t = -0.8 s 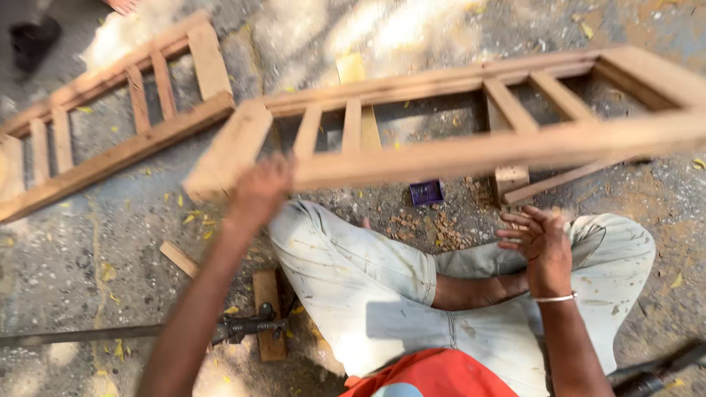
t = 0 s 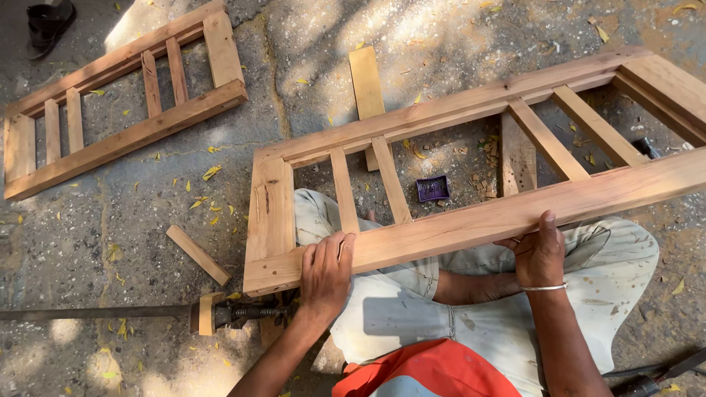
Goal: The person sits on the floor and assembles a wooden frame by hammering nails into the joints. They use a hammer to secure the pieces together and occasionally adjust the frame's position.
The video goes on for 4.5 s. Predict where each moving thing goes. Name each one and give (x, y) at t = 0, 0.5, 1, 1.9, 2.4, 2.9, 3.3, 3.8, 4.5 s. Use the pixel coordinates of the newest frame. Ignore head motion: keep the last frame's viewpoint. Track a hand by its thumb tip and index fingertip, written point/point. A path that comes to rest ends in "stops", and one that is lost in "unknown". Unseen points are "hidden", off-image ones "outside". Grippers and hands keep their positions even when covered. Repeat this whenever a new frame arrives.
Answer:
wooden frame with crossbars: (458, 171) (479, 196) (476, 190) (275, 288) (197, 325) (191, 342) (188, 343) outside outside
left hand: (342, 260)/(350, 234) (389, 320)/(386, 285) (312, 259)/(264, 258) (261, 395)/outside outside outside outside outside (280, 386)/(268, 391)
right hand: (553, 216)/(523, 211) (556, 232)/(553, 222) (560, 228)/(554, 220) (404, 282)/(407, 252) outside/(276, 396) outside outside outside outside

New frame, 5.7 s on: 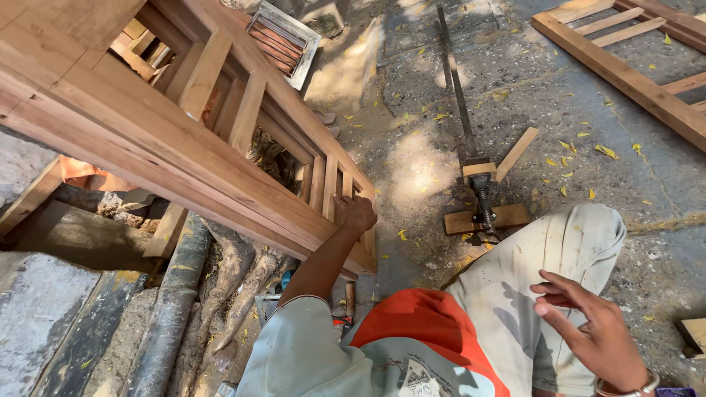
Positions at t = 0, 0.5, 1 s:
wooden frame with crossbars: (245, 143) (230, 146) (234, 141)
left hand: (371, 215)/(360, 206) (346, 174)/(324, 166) (268, 141)/(219, 129)
right hand: (539, 310)/(542, 274) (587, 303)/(600, 277) (608, 300)/(628, 277)

